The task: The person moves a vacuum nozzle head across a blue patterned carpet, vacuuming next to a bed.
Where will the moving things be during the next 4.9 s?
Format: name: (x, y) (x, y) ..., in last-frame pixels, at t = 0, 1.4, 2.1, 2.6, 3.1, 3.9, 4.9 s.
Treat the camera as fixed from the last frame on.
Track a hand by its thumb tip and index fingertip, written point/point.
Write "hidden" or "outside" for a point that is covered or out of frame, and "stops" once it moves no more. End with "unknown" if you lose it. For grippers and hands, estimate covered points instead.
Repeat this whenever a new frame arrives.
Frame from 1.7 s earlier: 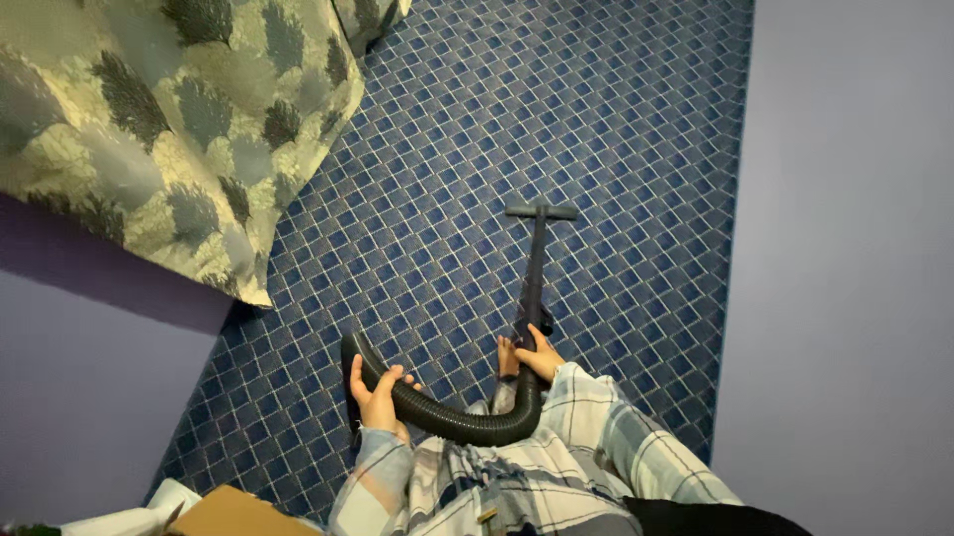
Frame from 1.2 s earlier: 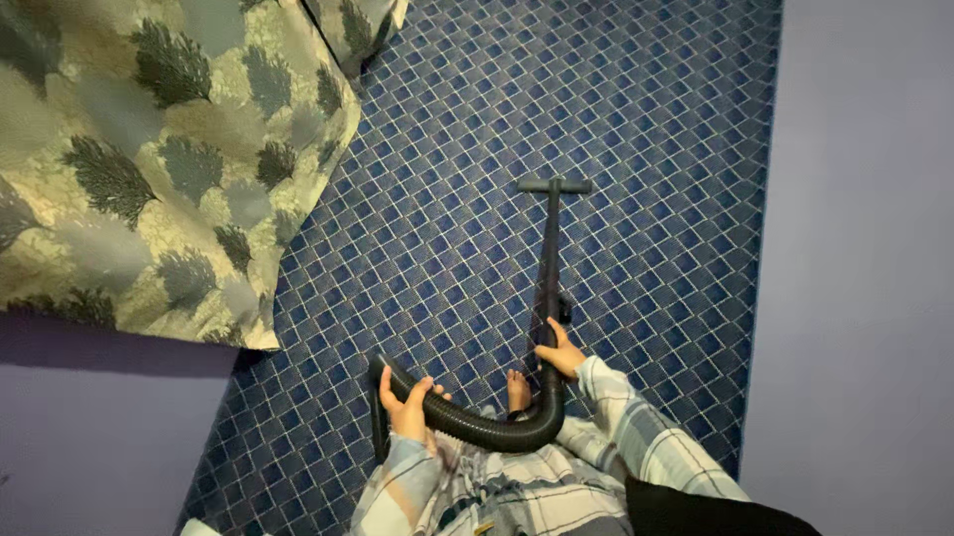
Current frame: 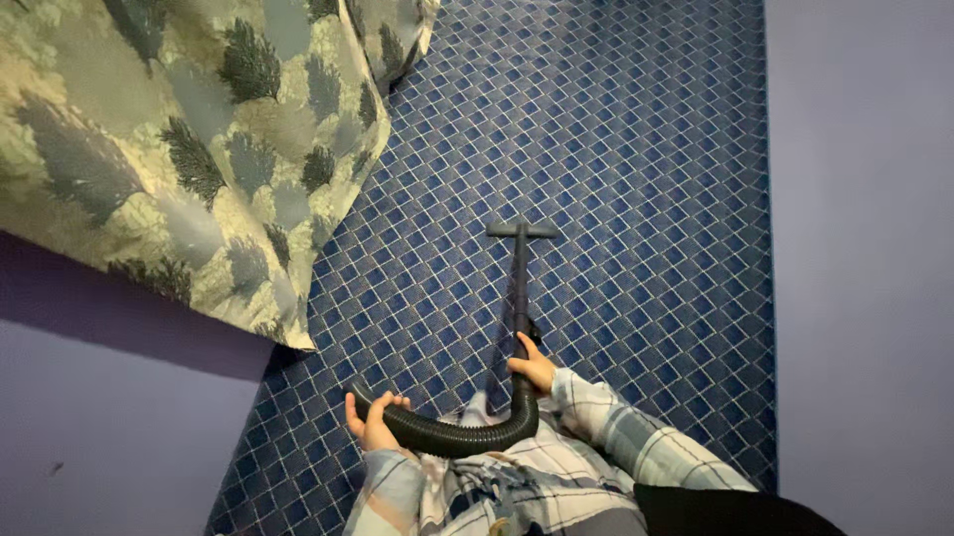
black vacuum wand with nozzle and hose: (520, 310) (528, 235) (481, 288) (460, 296) (466, 261) (467, 241) (487, 302)
left hand: (387, 397)/(350, 396) (410, 348)/(367, 354) (328, 398)/(289, 411) (311, 417)/(275, 429) (332, 389)/(292, 401) (339, 367)/(311, 385) (355, 366)/(337, 365)
right hand: (508, 366)/(518, 332) (508, 301)/(533, 267) (460, 347)/(484, 313) (446, 362)/(471, 323) (446, 336)/(473, 295) (447, 291)/(472, 261) (480, 347)/(498, 323)

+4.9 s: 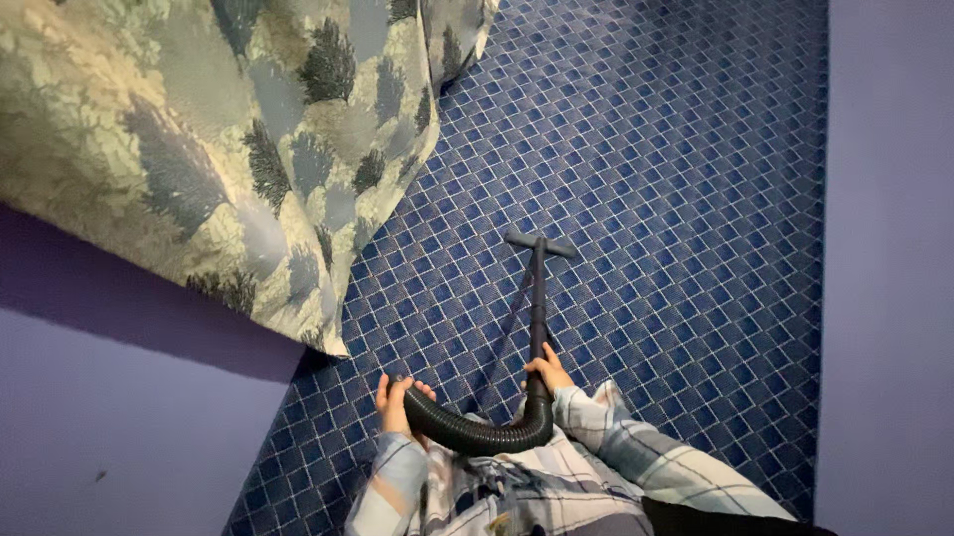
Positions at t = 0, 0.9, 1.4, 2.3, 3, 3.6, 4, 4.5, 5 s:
black vacuum wand with nozzle and hose: (538, 320) (563, 271) (560, 304) (596, 337) (607, 284) (610, 324) (641, 352) (685, 351) (689, 333)
left hand: (407, 379)/(384, 374) (436, 358)/(405, 357) (431, 378)/(398, 370) (508, 393)/(480, 366) (518, 360)/(485, 340) (514, 386)/(485, 359) (566, 401)/(536, 367) (597, 384)/(569, 352) (586, 376)/(554, 349)
right hand: (527, 365)/(542, 339) (546, 328)/(563, 302) (540, 348)/(557, 323) (589, 392)/(593, 361) (598, 346)/(600, 318) (603, 377)/(604, 354) (643, 402)/(638, 378) (677, 398)/(674, 375) (672, 372)/(672, 352)

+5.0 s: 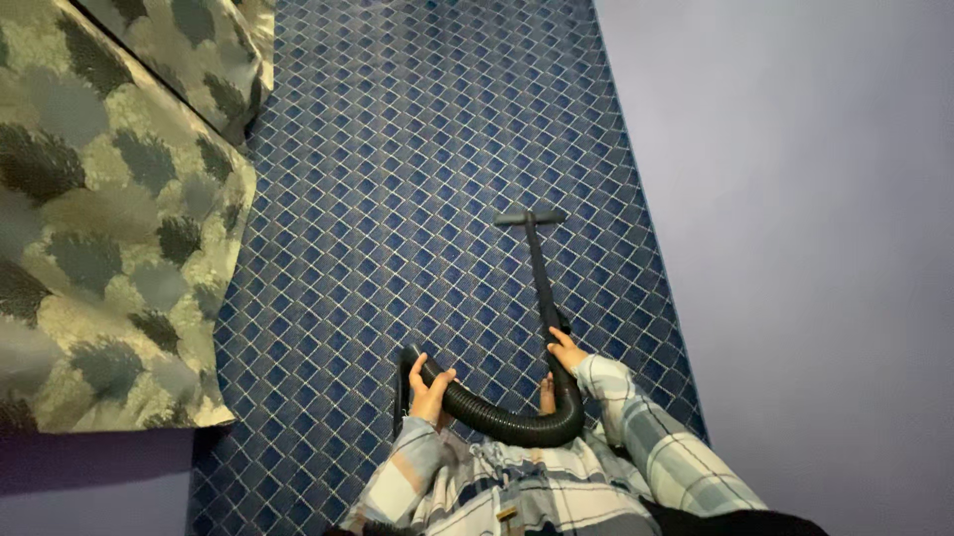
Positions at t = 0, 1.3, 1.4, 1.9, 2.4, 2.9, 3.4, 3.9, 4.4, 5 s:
black vacuum wand with nozzle and hose: (546, 298) (643, 298) (657, 296) (670, 286) (628, 277) (588, 275) (531, 303) (502, 313) (498, 285) (508, 254)
left hand: (450, 372)/(423, 355) (579, 356)/(556, 333) (600, 349)/(579, 323) (585, 344)/(558, 323) (538, 363)/(505, 342) (472, 361)/(437, 346) (409, 380)/(381, 365) (390, 404)/(363, 389) (376, 396)/(346, 386) (405, 378)/(370, 368)
right hand: (546, 338)/(547, 317) (661, 356)/(657, 338) (676, 355)/(671, 338) (672, 336)/(667, 320) (626, 321)/(623, 303) (575, 339)/(595, 307) (525, 355)/(544, 322) (504, 372)/(523, 332) (499, 346)/(517, 314) (507, 321)/(527, 288)

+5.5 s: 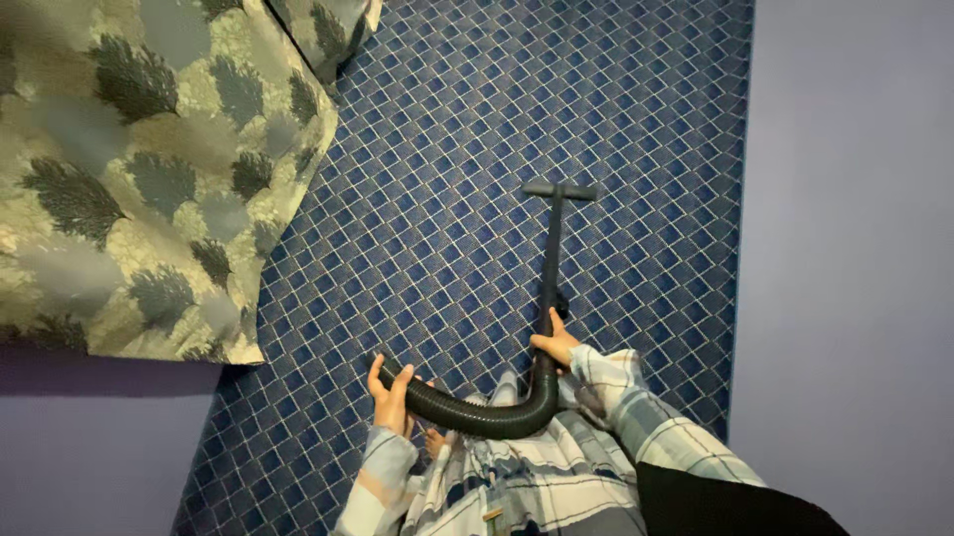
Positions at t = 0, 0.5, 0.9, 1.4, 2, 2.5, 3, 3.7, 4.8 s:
black vacuum wand with nozzle and hose: (549, 283) (510, 323) (507, 317) (525, 275) (524, 254) (471, 296) (439, 321) (460, 266) (421, 301)
left hand: (408, 370)/(381, 357) (367, 407)/(347, 392) (368, 413)/(344, 401) (383, 397)/(356, 393) (379, 396)/(349, 394) (322, 417)/(294, 417) (291, 448)/(266, 448) (335, 414)/(307, 419) (297, 444)/(263, 453)
right hand: (531, 340)/(556, 307) (498, 381)/(521, 342) (500, 376)/(521, 340) (501, 344)/(529, 302) (504, 320)/(532, 282) (451, 355)/(479, 315) (430, 380)/(461, 338) (437, 340)/(473, 300) (409, 364)/(440, 319)

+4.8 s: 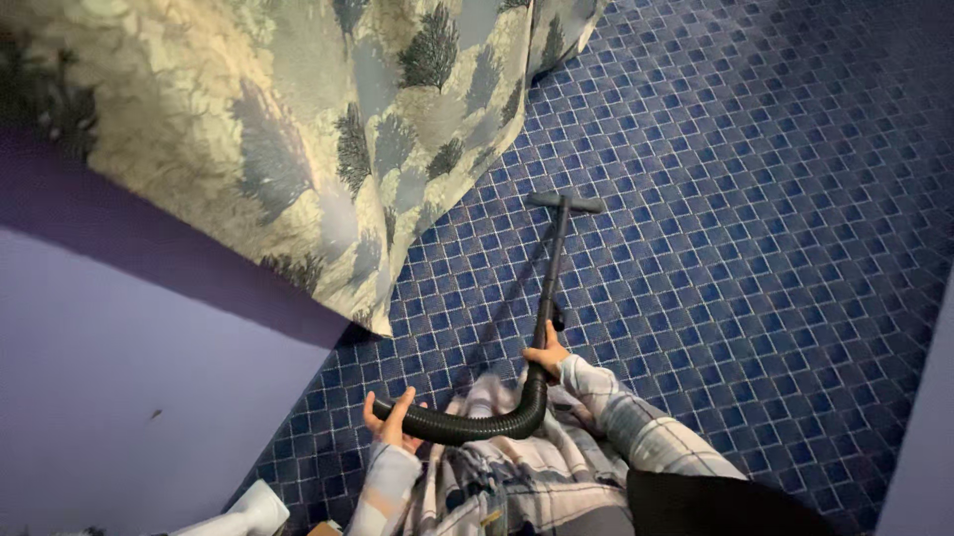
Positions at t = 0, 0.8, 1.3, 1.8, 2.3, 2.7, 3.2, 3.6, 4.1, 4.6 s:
black vacuum wand with nozzle and hose: (549, 292) (532, 276) (552, 244) (549, 255) (543, 305) (574, 309) (586, 266) (594, 248) (628, 323) (649, 374)
left hand: (412, 397)/(370, 397) (409, 377)/(372, 372) (436, 342)/(404, 346) (434, 336)/(412, 334) (440, 350)/(433, 334) (496, 351)/(491, 334) (494, 326)/(483, 317) (491, 328)/(476, 318) (539, 366)/(525, 347) (594, 409)/(587, 386)
right hand: (519, 350)/(551, 314) (508, 334)/(536, 305) (524, 302)/(555, 267) (528, 302)/(558, 274) (538, 353)/(558, 325) (573, 365)/(577, 336) (574, 323)/(581, 293) (581, 308)/(589, 279) (618, 376)/(623, 346) (655, 441)/(655, 406)

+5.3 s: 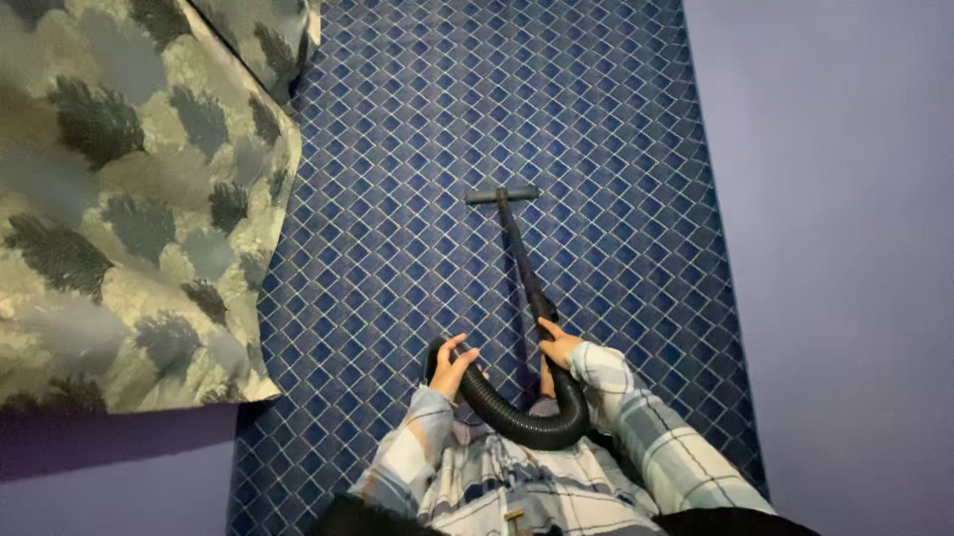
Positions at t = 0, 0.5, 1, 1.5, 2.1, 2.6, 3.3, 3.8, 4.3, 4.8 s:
black vacuum wand with nozzle and hose: (532, 286) (540, 269) (588, 320) (607, 341) (591, 282) (585, 253) (635, 284) (714, 300) (709, 262) (695, 243)
left hand: (473, 353)/(462, 336) (479, 366)/(458, 344) (543, 390)/(528, 362) (573, 397)/(565, 368) (533, 351)/(518, 330) (505, 340)/(476, 324) (572, 350)/(552, 328) (668, 348)/(652, 326) (636, 328)/(613, 308) (602, 326)/(576, 309)
right hand: (541, 345)/(540, 319) (550, 328)/(550, 299) (605, 379)/(601, 347) (623, 399)/(623, 369) (593, 341)/(594, 314) (579, 305)/(583, 278) (643, 340)/(641, 315) (731, 366)/(743, 343) (708, 331)/(717, 305) (683, 303)/(702, 278)

